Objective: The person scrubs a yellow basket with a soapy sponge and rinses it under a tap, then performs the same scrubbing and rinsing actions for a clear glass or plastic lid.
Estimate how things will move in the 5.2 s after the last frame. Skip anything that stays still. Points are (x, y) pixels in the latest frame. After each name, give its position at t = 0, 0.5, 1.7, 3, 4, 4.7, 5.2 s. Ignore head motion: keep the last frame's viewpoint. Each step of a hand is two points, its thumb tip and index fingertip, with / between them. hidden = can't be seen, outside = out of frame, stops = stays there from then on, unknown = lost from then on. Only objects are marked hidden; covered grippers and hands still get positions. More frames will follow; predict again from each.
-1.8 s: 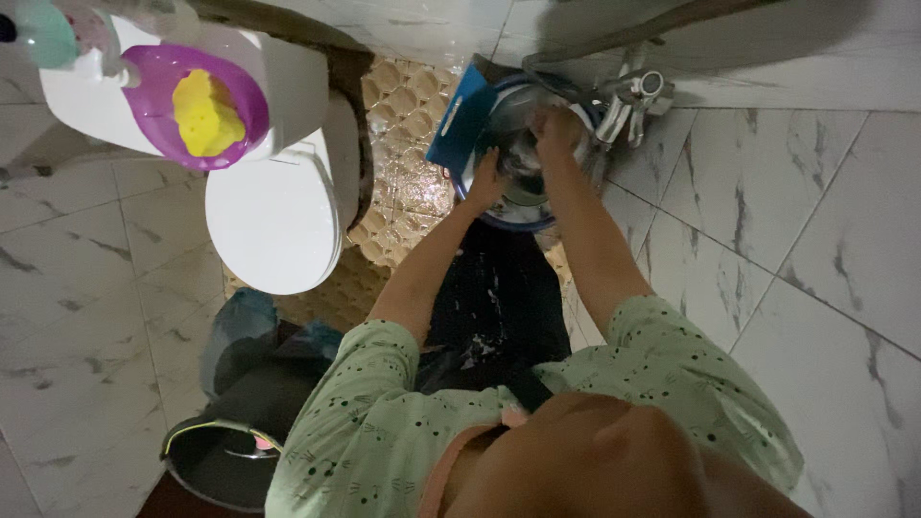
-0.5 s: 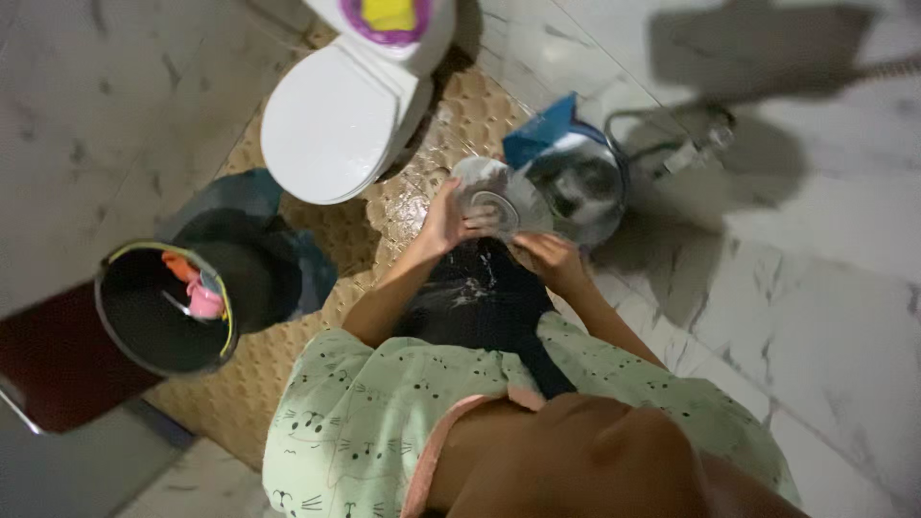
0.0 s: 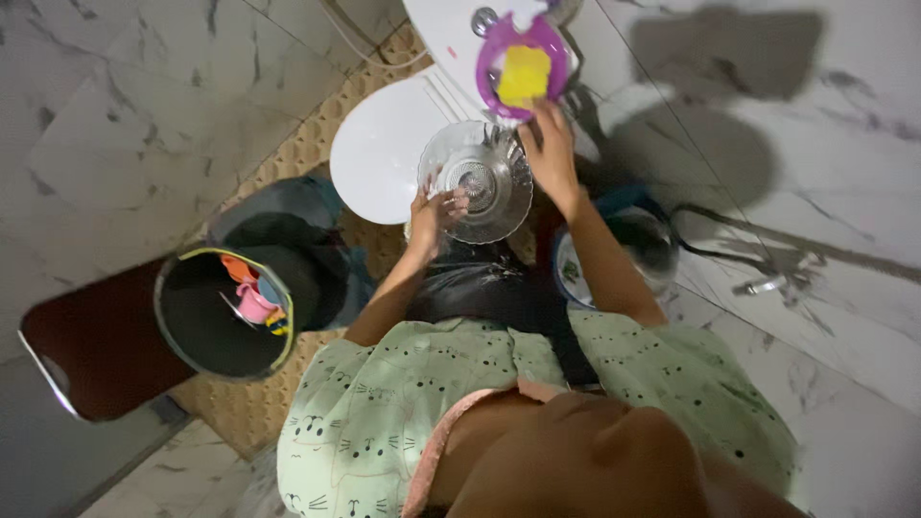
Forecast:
clear scalloped glass dish: (475, 181) (432, 125) (487, 69) (497, 61) (486, 48) (503, 69) (504, 97)
yellow sponge: (522, 76) (515, 66) (506, 75) (505, 68) (558, 108) (485, 54) outside
left hand: (441, 193)/(437, 167) (390, 130)/(397, 114) (421, 64)/(444, 62) (427, 49)/(459, 42) (423, 24)/(459, 32) (462, 82)/(469, 82) (477, 121)/(482, 114)
right hand: (520, 125)/(527, 97) (509, 79)/(513, 54) (497, 67)/(497, 45) (575, 57)/(557, 30) (538, 73)/(562, 46) (472, 60)/(485, 22) outside

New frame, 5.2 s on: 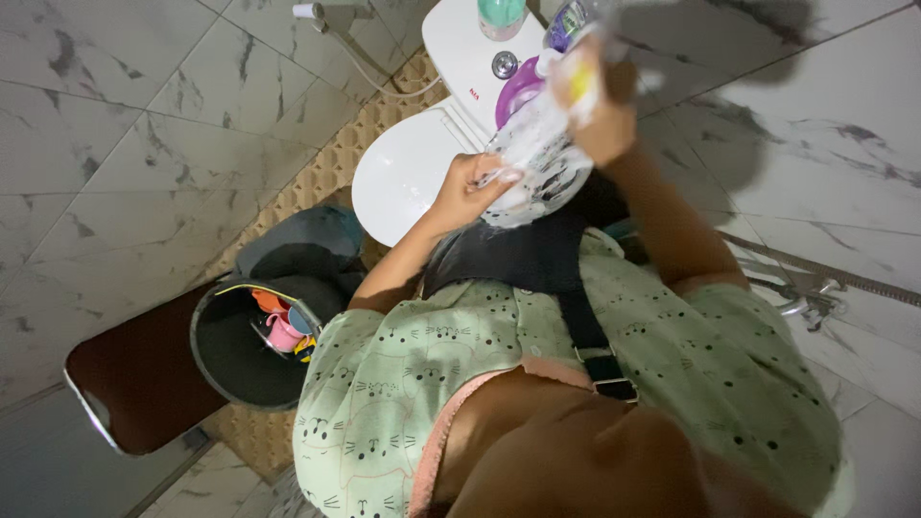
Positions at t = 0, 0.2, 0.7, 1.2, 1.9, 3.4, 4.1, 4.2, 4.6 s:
clear scalloped glass dish: (538, 155) (548, 142) (517, 86) (529, 121) (513, 133) (527, 127) (471, 136) (476, 131) (460, 158)
yellow sponge: (580, 81) (510, 162) (493, 179) (511, 171) (597, 115) (489, 167) (530, 113) stops
left hand: (513, 178)/(517, 170) (508, 169)/(514, 166) (447, 108)/(468, 112) (474, 132)/(484, 140) (447, 139)/(463, 148) (457, 134)/(469, 118) (423, 163)/(424, 149) (427, 161)/(425, 148) (403, 185)/(407, 165)
right hand: (533, 53)/(555, 43) (486, 161)/(500, 132) (485, 204)/(483, 173) (491, 173)/(490, 136) (568, 110)/(565, 89) (497, 191)/(490, 131) (528, 139)/(526, 104) (516, 143)/(519, 105) (547, 120)/(543, 107)

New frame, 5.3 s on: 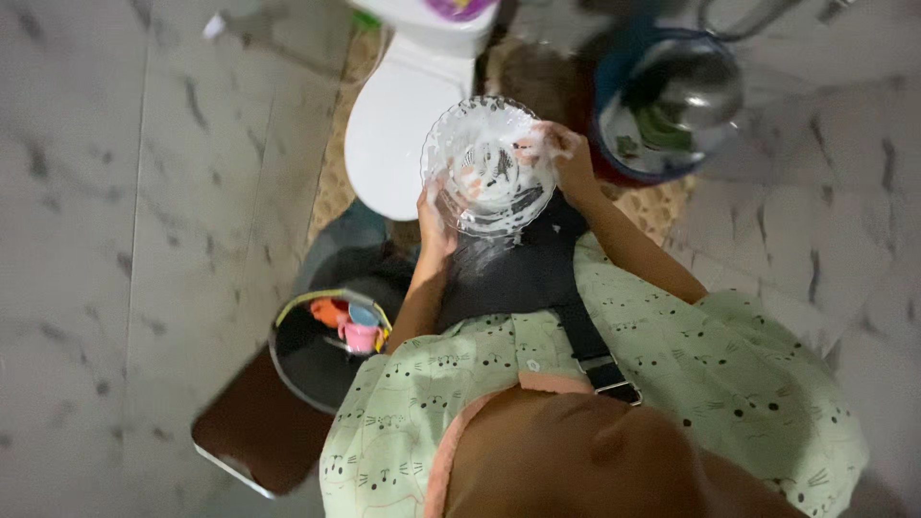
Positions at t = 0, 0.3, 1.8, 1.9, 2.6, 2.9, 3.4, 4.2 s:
clear scalloped glass dish: (488, 167) (562, 165) (750, 90) (755, 106) (777, 85) (787, 95) (755, 82) (754, 102)
left hand: (432, 175)/(447, 159) (506, 159)/(519, 148) (684, 90)/(695, 97) (694, 93)/(702, 98) (731, 83)/(726, 81) (755, 68)/(750, 68) (713, 62)/(714, 101) (698, 78)/(707, 87)
right hand: (546, 132)/(531, 130) (638, 152)/(641, 137) (773, 99)/(768, 54) (757, 79)/(762, 29) (828, 77)/(823, 54) (856, 74)/(835, 58) (753, 91)/(773, 41) (800, 93)/(776, 71)

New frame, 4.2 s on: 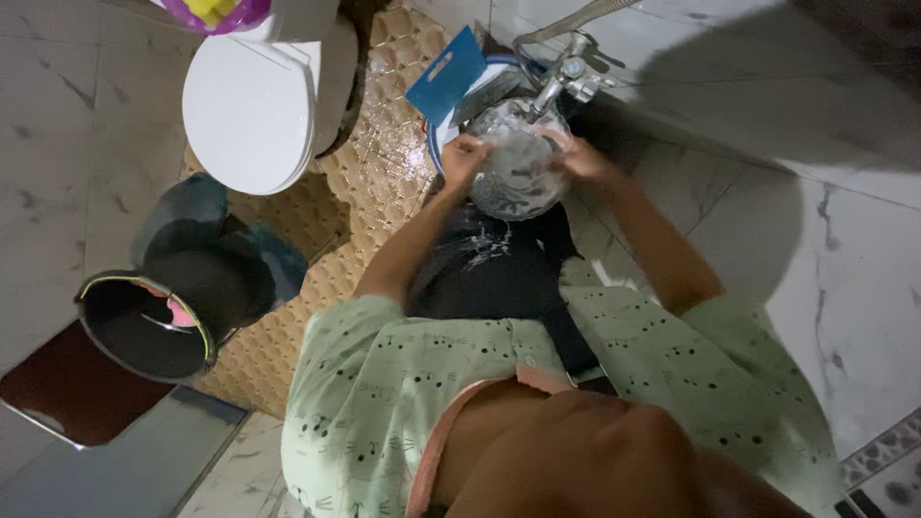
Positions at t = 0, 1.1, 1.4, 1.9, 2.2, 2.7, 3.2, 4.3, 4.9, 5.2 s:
clear scalloped glass dish: (515, 160) (504, 156) (510, 151) (572, 138) (546, 145) (507, 134) (518, 166) (521, 172) (551, 142) (535, 154)
left hand: (467, 128)/(483, 135) (492, 163)/(501, 154) (491, 145)/(498, 137) (522, 140)/(530, 140) (539, 97)/(535, 115) (464, 127)/(479, 143) (472, 134)/(480, 159) (480, 136)/(504, 129) (528, 173)/(533, 167) (512, 127)/(520, 137)
right hand: (546, 162)/(538, 133) (486, 126)/(489, 110) (538, 115)/(535, 119) (629, 149)/(607, 165) (608, 118)/(593, 143) (490, 151)/(496, 127) (507, 107)/(508, 123) (493, 128)/(496, 83) (573, 153)/(574, 132) (578, 157)/(568, 140)

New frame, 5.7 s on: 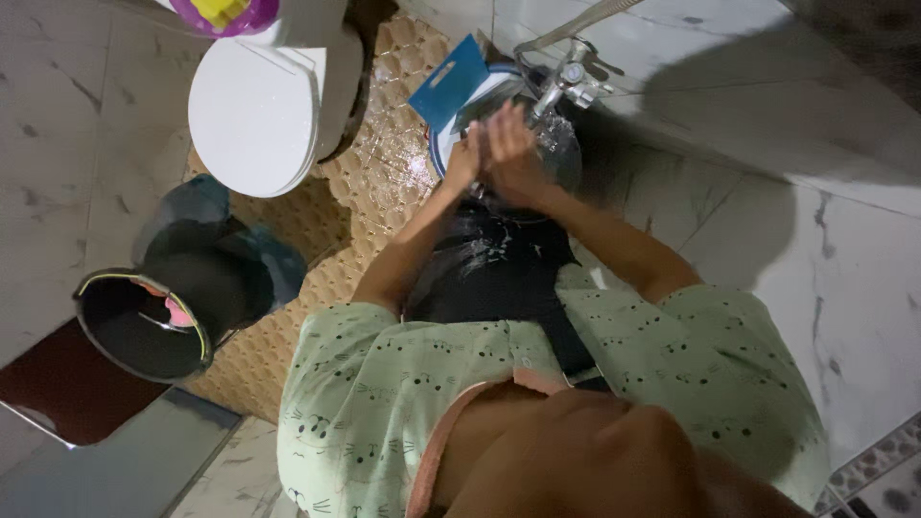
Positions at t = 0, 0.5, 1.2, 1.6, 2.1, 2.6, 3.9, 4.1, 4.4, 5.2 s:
clear scalloped glass dish: (524, 158) (517, 176) (503, 130) (502, 137) (493, 154) (386, 242) (154, 327) (157, 332) (184, 323) (193, 325)
left hand: (474, 121)/(494, 136) (479, 134)/(500, 157) (454, 130)/(459, 115) (464, 132)/(466, 116) (456, 162)/(456, 138) (371, 286)/(368, 271) (215, 339)/(210, 370) (215, 341)/(198, 374) (217, 342)/(199, 372) (232, 348)/(215, 360)
right hand: (495, 145)/(495, 111) (476, 138)/(464, 109) (550, 161)/(552, 160) (579, 133)/(587, 104) (529, 162)/(540, 127) (427, 206)/(422, 203) (152, 324)/(140, 316) (142, 327)/(139, 326) (155, 325)/(154, 315) (157, 325)/(156, 317)

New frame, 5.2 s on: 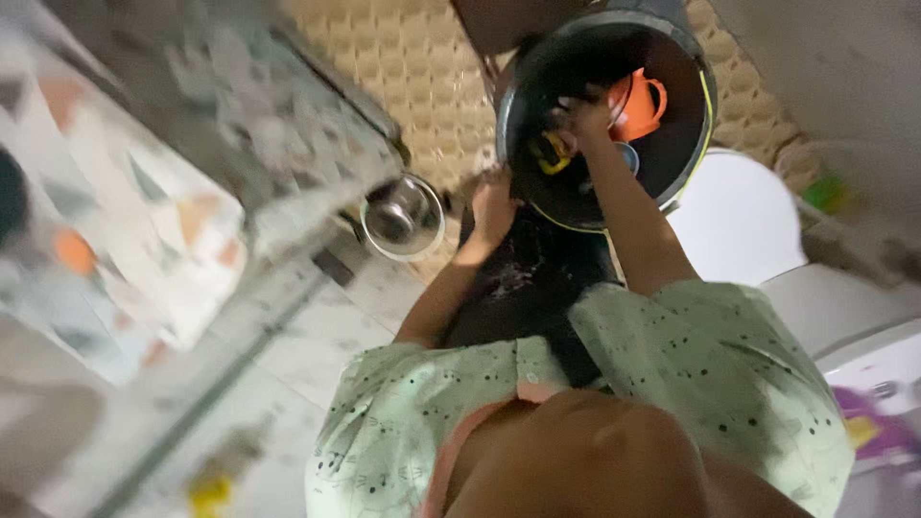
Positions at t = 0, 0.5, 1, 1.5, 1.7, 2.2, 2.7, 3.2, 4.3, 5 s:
clear scalloped glass dish: (554, 129) (587, 143) hidden hidden hidden hidden hidden hidden hidden hidden
clear ribbed glass plate: hidden hidden hidden hidden hidden hidden (623, 434) (631, 453) (679, 496) (844, 426)
left hand: (518, 206)/(505, 167) (512, 179)/(525, 145) (574, 300)/(611, 288) (587, 430)/(612, 422) (600, 443)/(624, 443) (643, 443)/(666, 430) (659, 449)/(685, 437) (655, 438)/(681, 419) (664, 460)/(667, 439) (870, 410)/(850, 383)
right hand: (579, 89)/(584, 74) (575, 156)/(583, 147) (591, 337)/(599, 333) (604, 483)/(590, 480) (610, 492)/(611, 487) (651, 472)/(646, 471) (648, 444)/(648, 444) (640, 461)/(636, 460) outside (833, 419)/(860, 418)

